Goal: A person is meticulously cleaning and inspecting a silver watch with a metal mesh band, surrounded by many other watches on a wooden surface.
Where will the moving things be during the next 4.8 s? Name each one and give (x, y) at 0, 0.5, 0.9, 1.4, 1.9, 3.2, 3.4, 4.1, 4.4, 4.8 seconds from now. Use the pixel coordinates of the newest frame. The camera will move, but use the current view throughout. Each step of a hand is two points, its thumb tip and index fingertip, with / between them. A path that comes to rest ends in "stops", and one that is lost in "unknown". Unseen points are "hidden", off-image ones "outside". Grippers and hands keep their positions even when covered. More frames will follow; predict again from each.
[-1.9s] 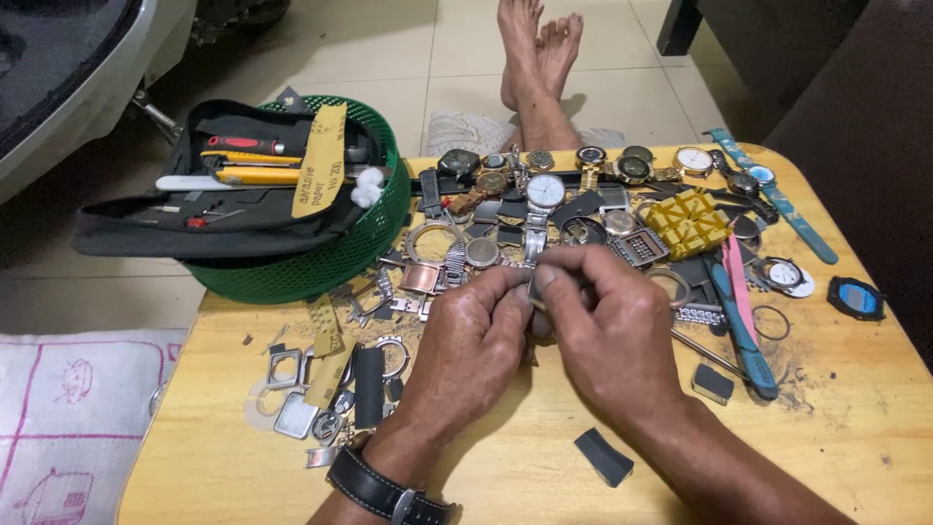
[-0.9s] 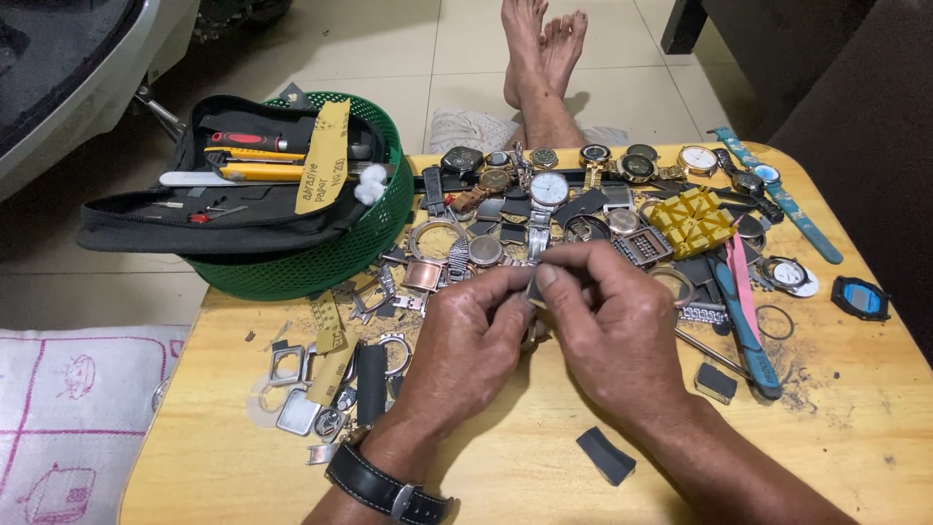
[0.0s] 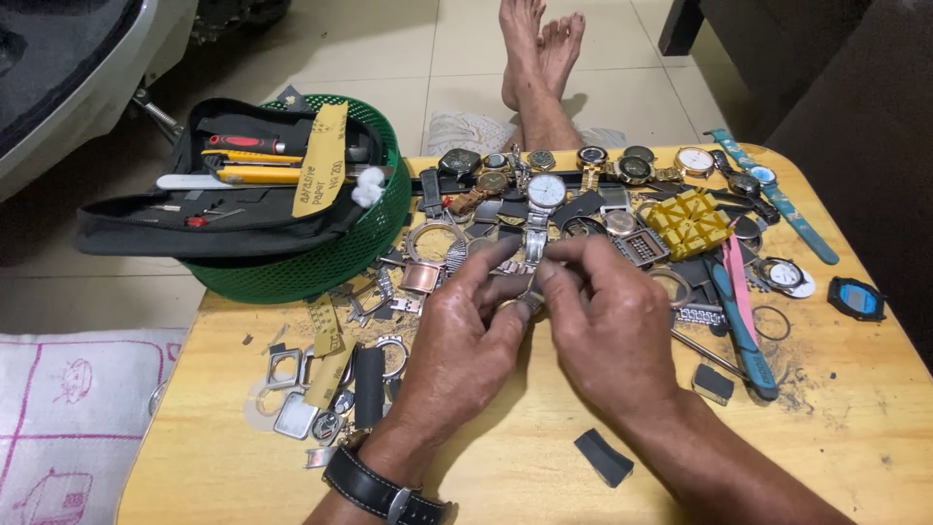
silver watch with metal mesh band: (528, 302) (527, 306) (531, 305) (533, 297) (521, 293) (521, 312) (518, 315) (528, 331) (531, 329) (523, 325)
small dark piece of sandpaper: (536, 286) (535, 290) (535, 291) (542, 278) (527, 292) (533, 289) (522, 299) (533, 294) (535, 298) (536, 287)
left hand: (518, 314)/(512, 236) (525, 307)/(513, 234) (522, 314)/(511, 233) (516, 314)/(513, 238) (510, 304)/(504, 228) (513, 274)/(521, 302) (510, 274)/(520, 297) (520, 274)/(527, 311) (520, 275)/(528, 305) (516, 277)/(521, 303)
right hand: (554, 269)/(546, 254) (547, 276)/(545, 263) (551, 279)/(544, 272) (555, 270)/(552, 257) (541, 285)/(541, 273) (538, 287)/(539, 268) (529, 295)/(530, 283) (539, 285)/(542, 264) (540, 288)/(536, 266) (540, 277)/(543, 263)

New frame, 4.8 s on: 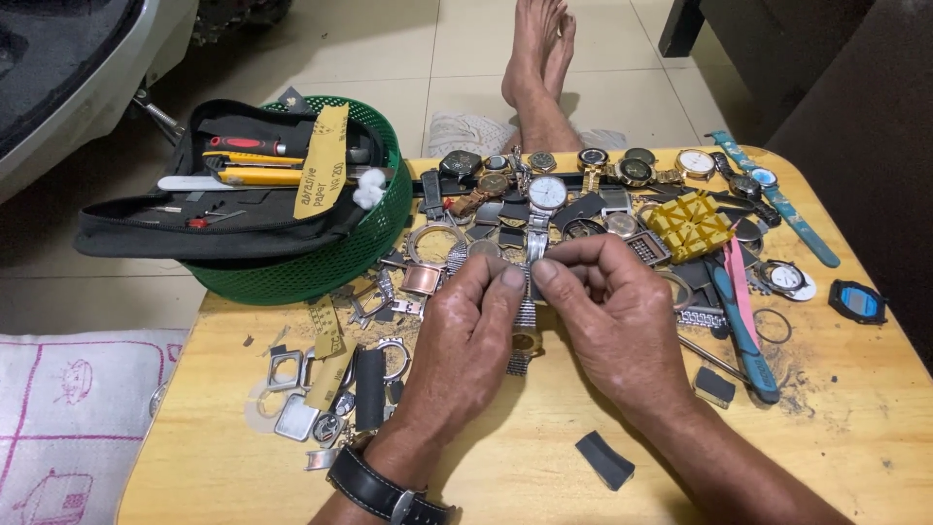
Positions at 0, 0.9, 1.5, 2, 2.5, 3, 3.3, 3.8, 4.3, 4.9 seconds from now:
silver watch with metal mesh band: (523, 327) (519, 332) (522, 339) (523, 337) (516, 346) (518, 324) (522, 328) stops
small dark piece of sandpaper: (536, 289) (527, 301) (535, 294) (540, 286) (530, 308) (534, 297) (531, 293) (530, 294) (539, 284) (534, 299)
left hand: (516, 279)/(522, 305) (514, 275)/(525, 285) (522, 278)/(526, 307) (522, 280)/(522, 312) (513, 275)/(528, 301) (511, 281)/(518, 277) (517, 285)/(531, 283) stops
right hand: (541, 278)/(543, 265) (531, 291)/(533, 285) (542, 287)/(539, 278) (547, 277)/(552, 257) (536, 294)/(540, 258) (539, 290)/(540, 272) (538, 290)/(534, 272) (538, 289)/(551, 254) (545, 277)/(553, 254) (541, 295)/(547, 275)

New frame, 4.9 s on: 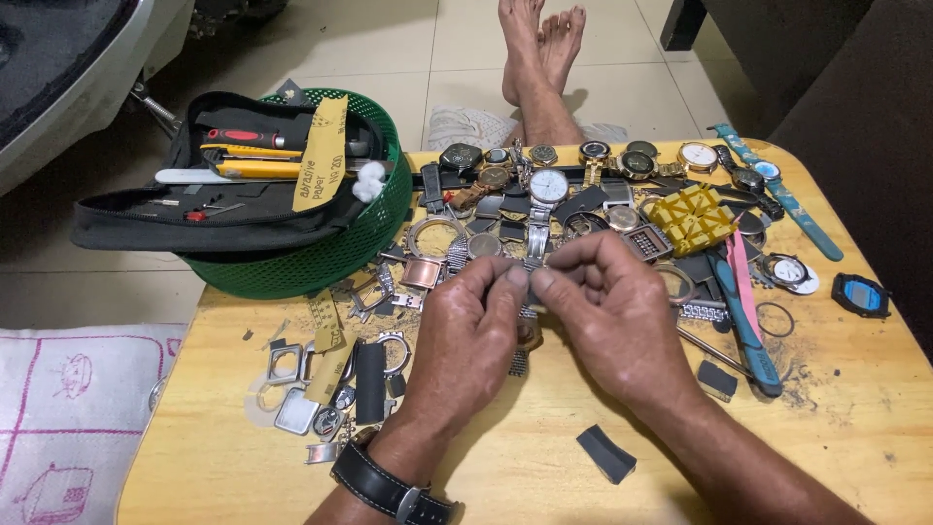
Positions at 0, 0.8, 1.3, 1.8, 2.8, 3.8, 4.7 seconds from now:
silver watch with metal mesh band: (525, 328) (521, 326) (524, 321) (526, 330) (523, 293) (514, 297) (526, 287)
small dark piece of sandpaper: (535, 295) (524, 311) (540, 285) (530, 295) (535, 280) (544, 279) (559, 270)
left hand: (521, 283)/(535, 283) (514, 278)/(531, 280) (522, 281)/(535, 287) (517, 275)/(538, 288) (542, 304)/(547, 288) (538, 302)/(544, 280) (529, 309)/(532, 249)
right hand: (542, 291)/(548, 271) (531, 303)/(534, 294) (546, 277)/(552, 256) (537, 286)/(540, 270) (544, 280)/(547, 256) (553, 280)/(555, 265) (570, 262)/(571, 251)

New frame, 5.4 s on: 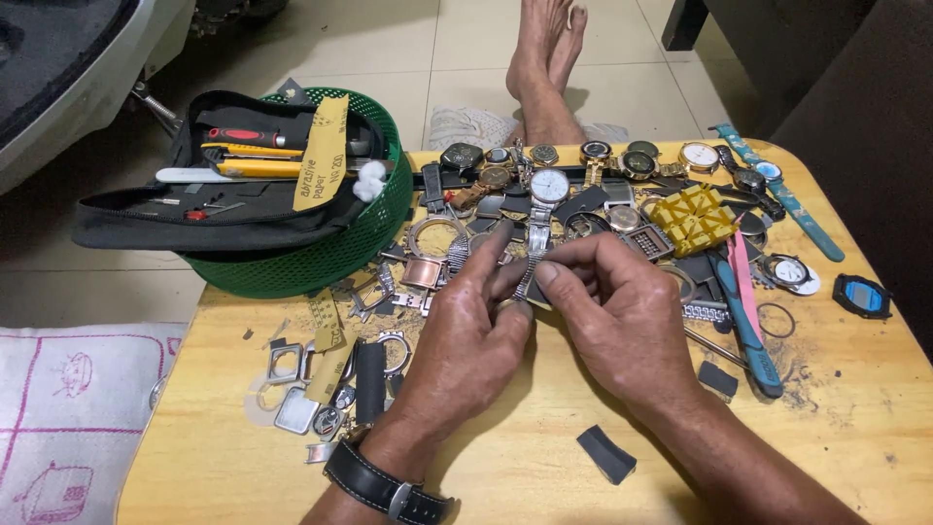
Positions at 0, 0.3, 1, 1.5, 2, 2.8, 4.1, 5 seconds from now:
silver watch with metal mesh band: (525, 284) (530, 280) (536, 319) (536, 307) (539, 309) (539, 300) (540, 288) (534, 298)
small dark piece of sandpaper: (538, 289) (539, 287) (536, 287) (538, 284) (536, 286) (539, 273) (555, 265) (537, 287)
left hand: (517, 324)/(503, 223) (523, 316)/(504, 209) (540, 300)/(548, 292) (538, 305)/(552, 283) (532, 307)/(552, 282) (537, 298)/(550, 279) (534, 299)/(544, 283) (529, 308)/(551, 286)
right hand: (546, 283)/(547, 272) (545, 280)/(552, 258) (545, 280)/(545, 271) (549, 277)/(553, 271) (548, 278)/(552, 272) (548, 262)/(555, 253) (557, 257)/(564, 250) (544, 275)/(542, 266)

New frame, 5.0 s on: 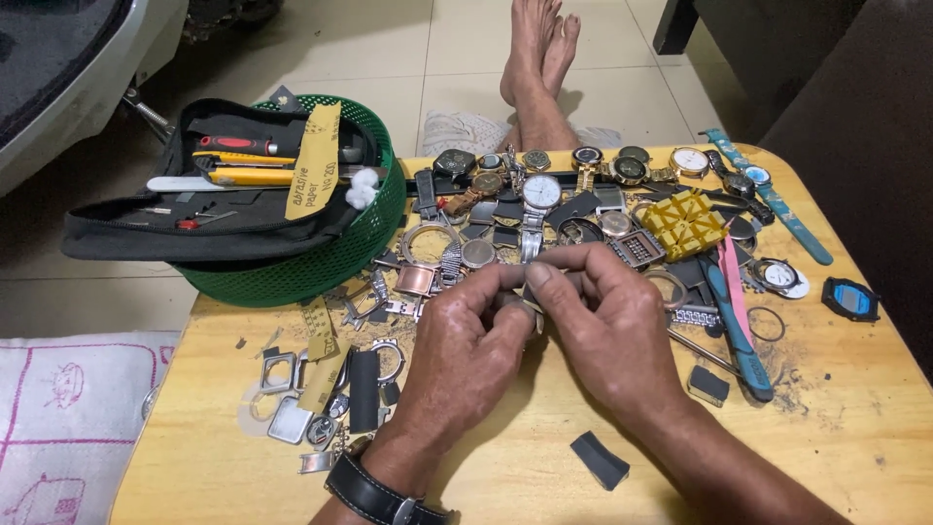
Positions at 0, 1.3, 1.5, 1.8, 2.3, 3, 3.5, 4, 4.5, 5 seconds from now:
silver watch with metal mesh band: (528, 303) (517, 297) (522, 296) (517, 293) (518, 295) (516, 310) (517, 313) (514, 310) (518, 306) (512, 321)
left hand: (522, 313)/(544, 291) (524, 313)/(547, 288) (537, 310)/(549, 301) (530, 300)/(546, 296) (520, 309)/(548, 290) (515, 285)/(538, 277) (519, 290)/(541, 287) (514, 283)/(536, 280) (518, 293)/(538, 286) (516, 283)/(535, 289)
right hand: (537, 281)/(536, 271) (542, 278)/(544, 275) (553, 268)/(555, 265) (541, 286)/(541, 280) (546, 278)/(549, 273) (544, 277)/(549, 266) (540, 281)/(545, 270) (538, 281)/(541, 269) (544, 280)/(549, 269) (543, 281)/(546, 261)

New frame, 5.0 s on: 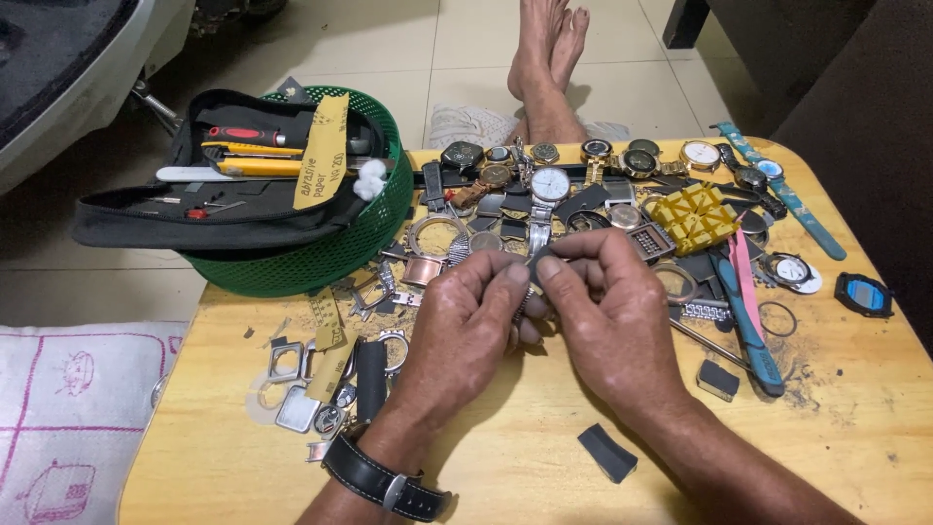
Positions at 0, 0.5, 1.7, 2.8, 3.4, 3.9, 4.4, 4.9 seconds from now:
silver watch with metal mesh band: (518, 314) (515, 296) (530, 275) (536, 284) (524, 287) (527, 295) (529, 281) (529, 271)
left hand: (522, 276)/(541, 282) (512, 266)/(528, 275) (523, 283)/(534, 294) (530, 293)/(540, 310) (517, 281)/(530, 298) (522, 282)/(537, 295) (524, 284)/(537, 296) (527, 271)/(543, 274)
right hand: (549, 275)/(552, 254) (551, 279)/(549, 272) (554, 277)/(547, 253) (555, 271)/(548, 256) (543, 281)/(536, 265) (543, 280)/(538, 266) (549, 269)/(547, 256) (537, 271)/(532, 261)

